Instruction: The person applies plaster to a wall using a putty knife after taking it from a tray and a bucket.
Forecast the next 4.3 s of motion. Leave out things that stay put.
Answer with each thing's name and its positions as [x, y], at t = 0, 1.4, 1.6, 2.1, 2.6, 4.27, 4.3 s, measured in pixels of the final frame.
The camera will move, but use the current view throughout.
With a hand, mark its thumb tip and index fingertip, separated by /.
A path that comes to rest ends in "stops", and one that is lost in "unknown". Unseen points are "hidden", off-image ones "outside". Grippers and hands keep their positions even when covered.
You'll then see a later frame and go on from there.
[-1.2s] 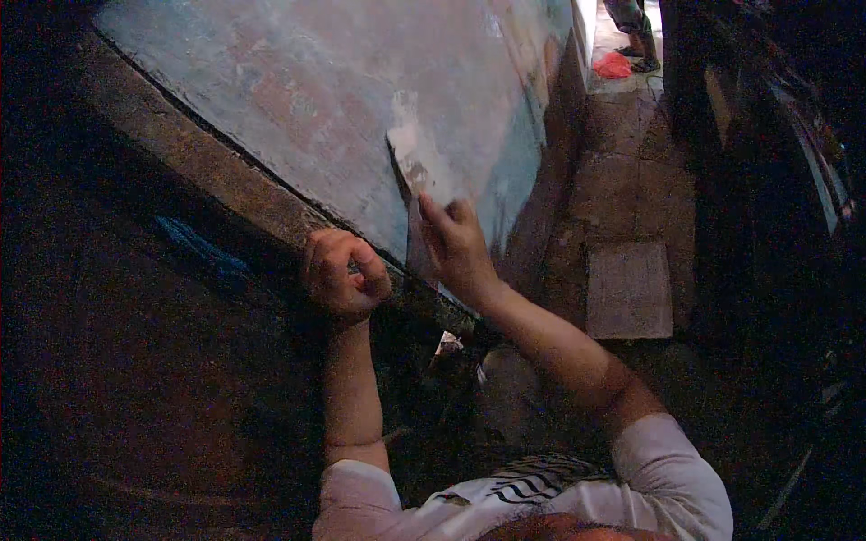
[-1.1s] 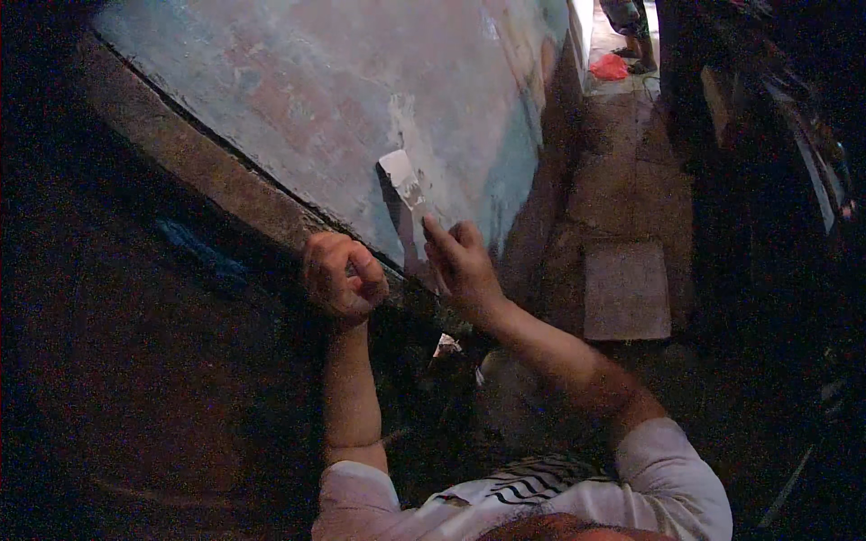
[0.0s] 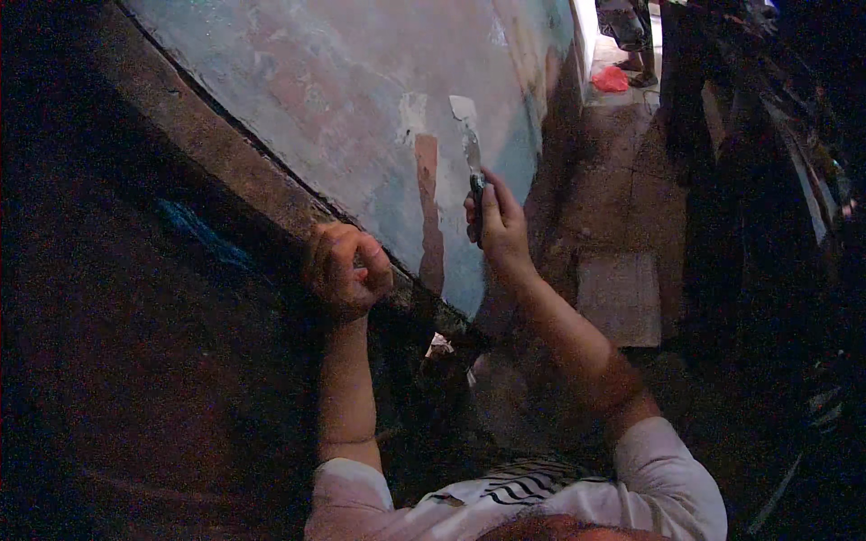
putty knife with dark handle: [472, 160] [448, 148] [444, 151] [446, 136] [448, 135] [445, 140] [447, 149]
left hand: [365, 236]/[362, 235] [371, 237]/[367, 235] [371, 235]/[368, 234] [367, 236]/[365, 234] [369, 233]/[366, 232] [379, 248]/[378, 246] [381, 249]/[379, 247]
right hand: [483, 188]/[479, 166] [454, 182]/[456, 149] [464, 191]/[456, 160] [473, 177]/[459, 147] [474, 170]/[461, 142] [466, 174]/[454, 146] [468, 182]/[457, 154]

